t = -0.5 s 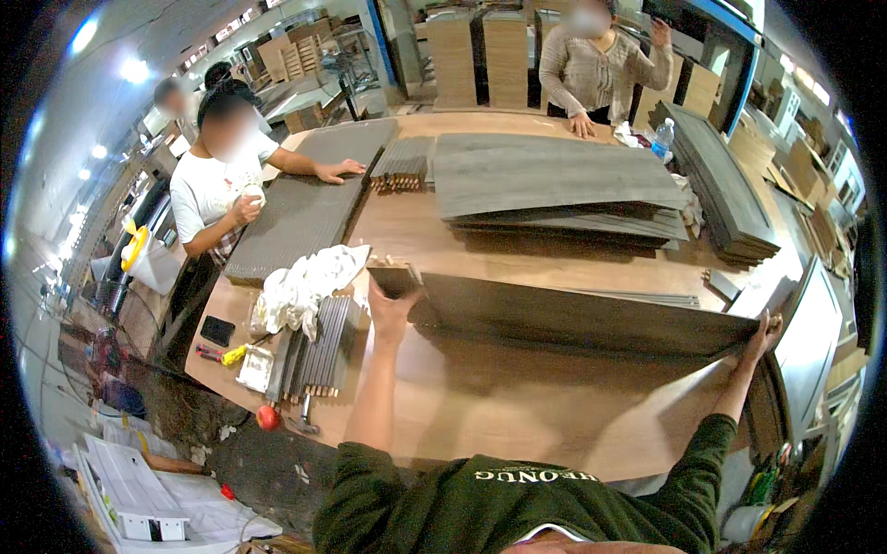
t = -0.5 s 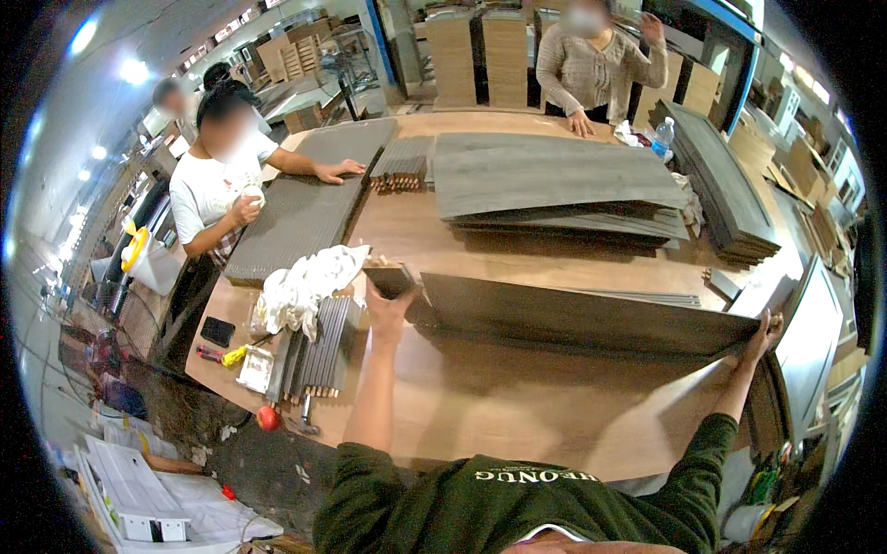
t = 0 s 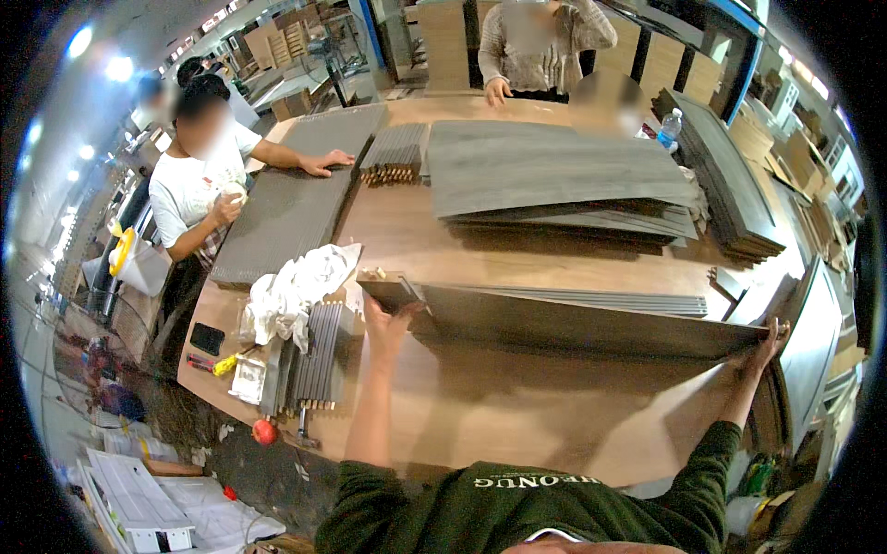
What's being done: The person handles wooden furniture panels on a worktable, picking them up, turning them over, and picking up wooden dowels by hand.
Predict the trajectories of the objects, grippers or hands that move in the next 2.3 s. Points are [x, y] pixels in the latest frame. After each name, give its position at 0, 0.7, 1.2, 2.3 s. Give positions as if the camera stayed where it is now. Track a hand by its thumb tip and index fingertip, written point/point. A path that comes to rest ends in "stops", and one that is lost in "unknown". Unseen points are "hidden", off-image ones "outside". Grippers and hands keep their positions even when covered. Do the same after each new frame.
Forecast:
long dark grey wooden panel with doweled end pieces: [579, 328] [600, 323] [558, 344] [516, 343]
left hand: [421, 302]/[387, 274] [453, 290]/[419, 270] [448, 290]/[409, 266] [461, 306]/[423, 281]
right hand: [780, 321]/[787, 318] [789, 315]/[799, 312] [541, 293]/[543, 239] [532, 310]/[533, 288]

